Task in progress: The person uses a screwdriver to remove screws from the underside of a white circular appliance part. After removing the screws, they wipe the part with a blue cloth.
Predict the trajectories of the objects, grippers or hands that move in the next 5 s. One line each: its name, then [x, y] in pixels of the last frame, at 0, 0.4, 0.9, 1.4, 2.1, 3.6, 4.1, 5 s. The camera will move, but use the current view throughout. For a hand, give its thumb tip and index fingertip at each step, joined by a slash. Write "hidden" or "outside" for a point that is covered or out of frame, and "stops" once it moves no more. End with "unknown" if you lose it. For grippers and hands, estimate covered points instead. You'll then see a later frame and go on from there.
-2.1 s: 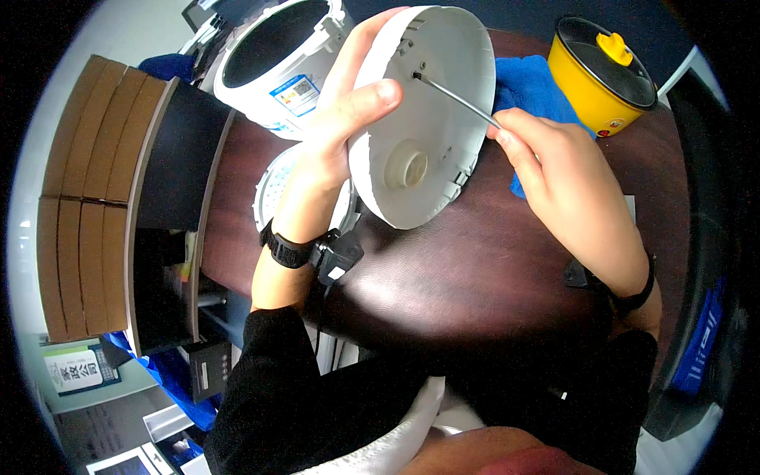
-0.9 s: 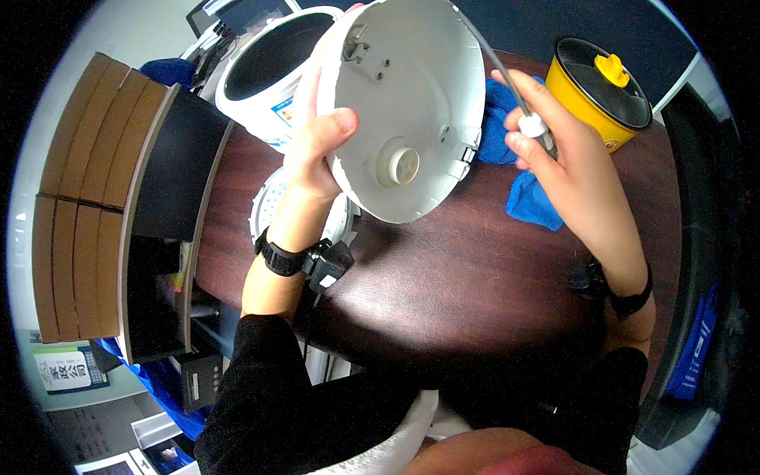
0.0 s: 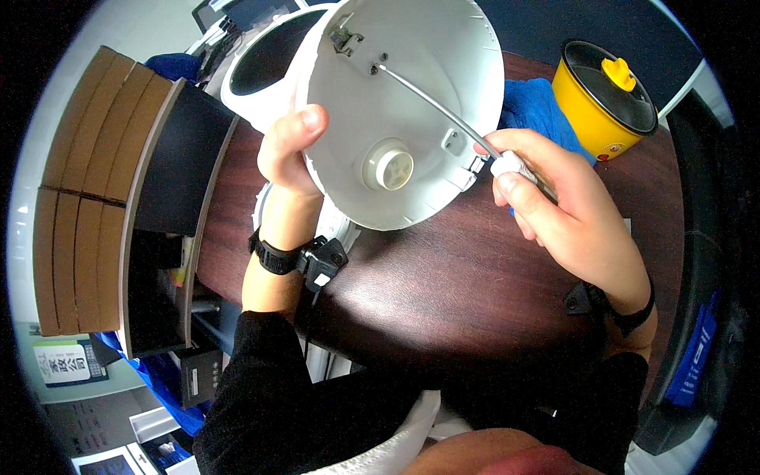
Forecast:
white round rice cooker lid: [401, 107] [399, 106] [402, 110] [406, 113] [405, 118] [440, 105] stops
gray and white screwdriver: [487, 146] [483, 150] [489, 153] [487, 159] [539, 138] [511, 151] stops
small metal screw: [374, 69] [368, 68] [378, 78] [386, 86] [388, 84] [444, 66] stops
left hand: [307, 109]/[354, 33] [302, 105]/[354, 33] [328, 108]/[353, 31] [360, 92]/[389, 14] [388, 77]/[377, 48] [401, 120]/[411, 73] stops
right hand: [504, 177]/[481, 143] [504, 174]/[473, 147] [508, 177]/[481, 148] [502, 179]/[483, 158] [562, 165]/[538, 130] [527, 160]/[500, 156] stops

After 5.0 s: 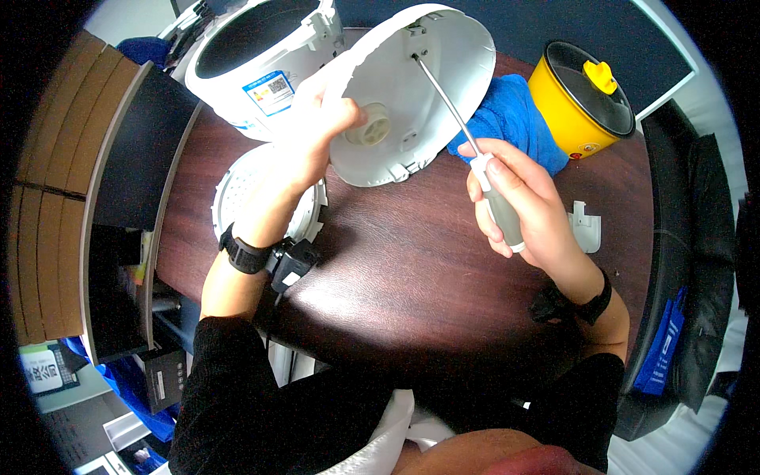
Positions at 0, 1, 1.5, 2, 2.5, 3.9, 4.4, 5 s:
white round rice cooker lid: [406, 95] [383, 134] [373, 136] [375, 128] [373, 129] [374, 144] [367, 146] [366, 146]
gray and white screwdriver: [475, 148] [446, 194] [466, 171] [444, 203] [454, 194] [458, 188] [454, 191] [444, 197]
small metal screw: [414, 56] [378, 107] [375, 104] [363, 104] [363, 108] [358, 118] [348, 118] [354, 122]
left hand: [360, 109]/[377, 68] [321, 202]/[305, 141] [320, 197]/[311, 126] [329, 205]/[311, 146] [338, 221]/[324, 153] [339, 226]/[312, 146] [326, 225]/[311, 146] [331, 229]/[307, 151]
right hand: [493, 162]/[462, 155] [464, 224]/[455, 244] [475, 202]/[488, 183] [480, 203]/[452, 262] [477, 200]/[465, 245] [478, 200]/[480, 219] [468, 218]/[474, 211] [462, 217]/[462, 223]

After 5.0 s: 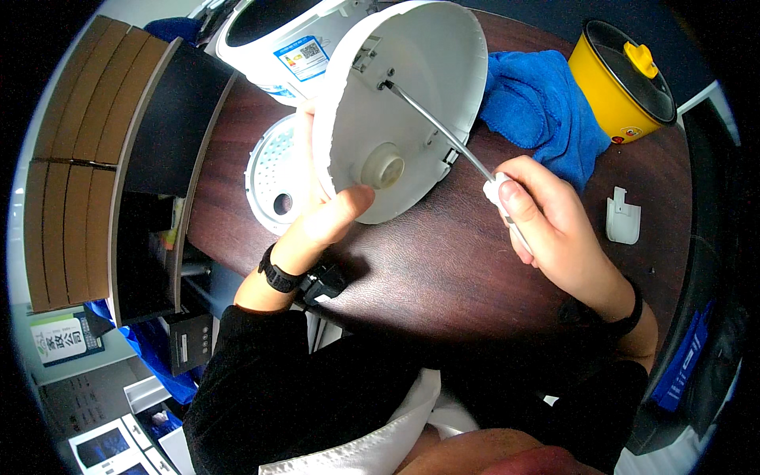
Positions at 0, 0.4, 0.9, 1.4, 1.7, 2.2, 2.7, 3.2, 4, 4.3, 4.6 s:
gray and white screwdriver: [480, 166] [478, 169] [483, 171] [498, 153] [481, 180] [481, 190] [483, 162] [480, 187] [478, 185] [480, 191] [480, 182]
left hand: [361, 192]/[339, 115] [359, 193]/[338, 120] [368, 205]/[329, 78] [364, 194]/[333, 75] [363, 198]/[329, 75] [366, 203]/[317, 92] [366, 205]/[317, 79] [339, 187]/[333, 103] [356, 186]/[324, 91] [361, 207]/[303, 89] [365, 217]/[320, 86]
right hand: [498, 188]/[497, 195] [495, 190]/[495, 201] [489, 198]/[501, 204] [510, 183]/[522, 174] [501, 193]/[497, 237] [511, 194]/[501, 259] [486, 196]/[516, 188] [505, 175]/[491, 243] [506, 175]/[492, 246] [508, 194]/[501, 258] [494, 202]/[504, 224]

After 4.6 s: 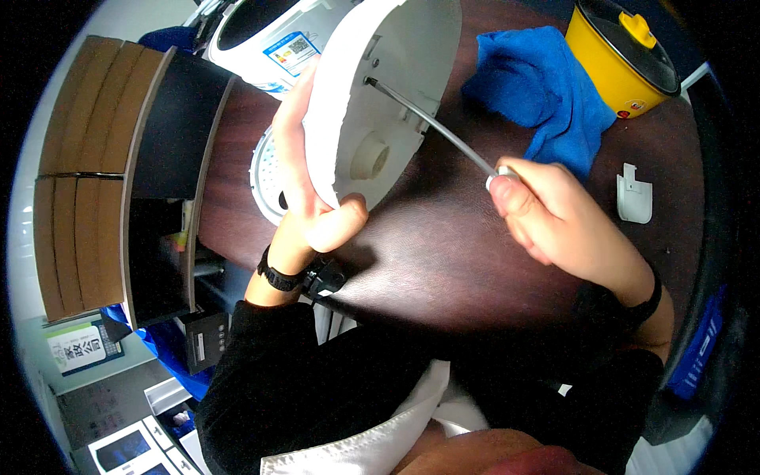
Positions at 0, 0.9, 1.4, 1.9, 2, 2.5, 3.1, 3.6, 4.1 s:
gray and white screwdriver: [477, 160] [473, 164] [480, 143] [478, 155] [472, 167] [475, 163] [474, 148] [478, 147] [500, 118]
left hand: [361, 203]/[303, 77] [362, 195]/[287, 78] [361, 205]/[289, 84] [358, 194]/[291, 90] [359, 193]/[291, 94] [367, 201]/[299, 86] [366, 193]/[295, 79] [365, 194]/[296, 82] [365, 183]/[295, 76]
right hand: [492, 179]/[507, 203] [498, 167]/[496, 224] [497, 181]/[517, 169] [496, 182]/[508, 195] [494, 182]/[494, 226] [491, 187]/[502, 214] [489, 181]/[509, 177] [490, 184]/[515, 176] [516, 156]/[532, 142]

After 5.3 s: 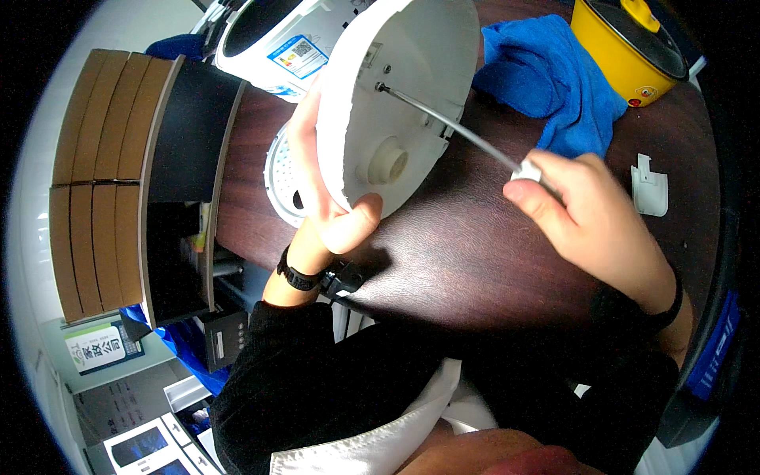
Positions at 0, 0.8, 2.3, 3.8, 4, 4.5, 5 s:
white round rice cooker lid: [397, 104] [386, 102] [384, 103] [374, 105] stops
gray and white screwdriver: [499, 156] [500, 151] [493, 153] [475, 162] [478, 158] [491, 142] [503, 122]
small metal screw: [379, 87] [359, 74] [362, 76] [354, 83] [354, 82] [365, 87] [361, 82]
left hand: [381, 199]/[316, 90] [361, 178]/[292, 96] [359, 175]/[304, 86] [357, 185]/[313, 108] [358, 183]/[312, 108] [368, 193]/[313, 99] [360, 186]/[308, 103]
right hand: [517, 183]/[533, 183] [519, 157]/[522, 215] [511, 160]/[519, 204] [496, 167]/[507, 216] [500, 163]/[506, 214] [506, 173]/[521, 163] [519, 154]/[530, 159]

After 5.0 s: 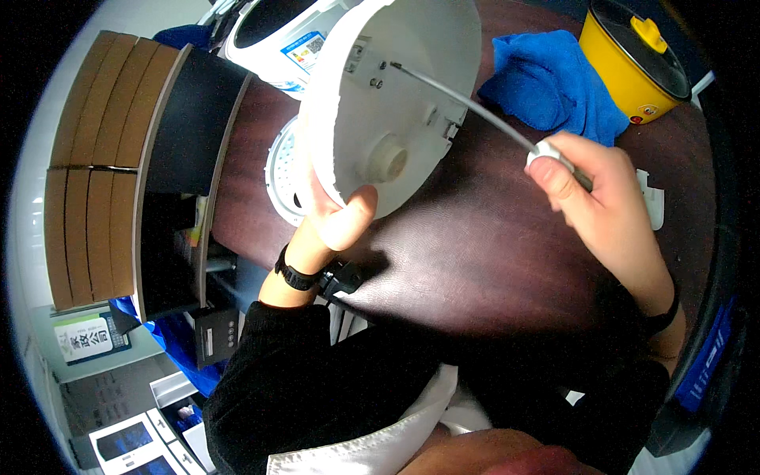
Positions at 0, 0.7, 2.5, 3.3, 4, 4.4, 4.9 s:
white round rice cooker lid: [391, 103] [399, 106] [384, 100] [372, 96] [374, 103] [374, 100] [388, 102]
gray and white screwdriver: [513, 133] [499, 153] [529, 174] [529, 174] [529, 174] [529, 174] [542, 184]
small metal screw: [376, 83] [382, 82] [374, 78] [613, 199] [660, 249] [662, 251] [666, 255]
left hand: [369, 188]/[320, 99] [367, 192]/[333, 105] [366, 163]/[335, 75] [313, 154]/[297, 104] [331, 165]/[310, 128] [326, 174]/[308, 129] [324, 144]/[335, 88]
right hand: [531, 165]/[539, 171] [514, 177]/[521, 189] [410, 85]/[425, 79] [659, 262]/[652, 272] [668, 247]/[657, 262] [653, 240]/[654, 243] [564, 214]/[570, 185]

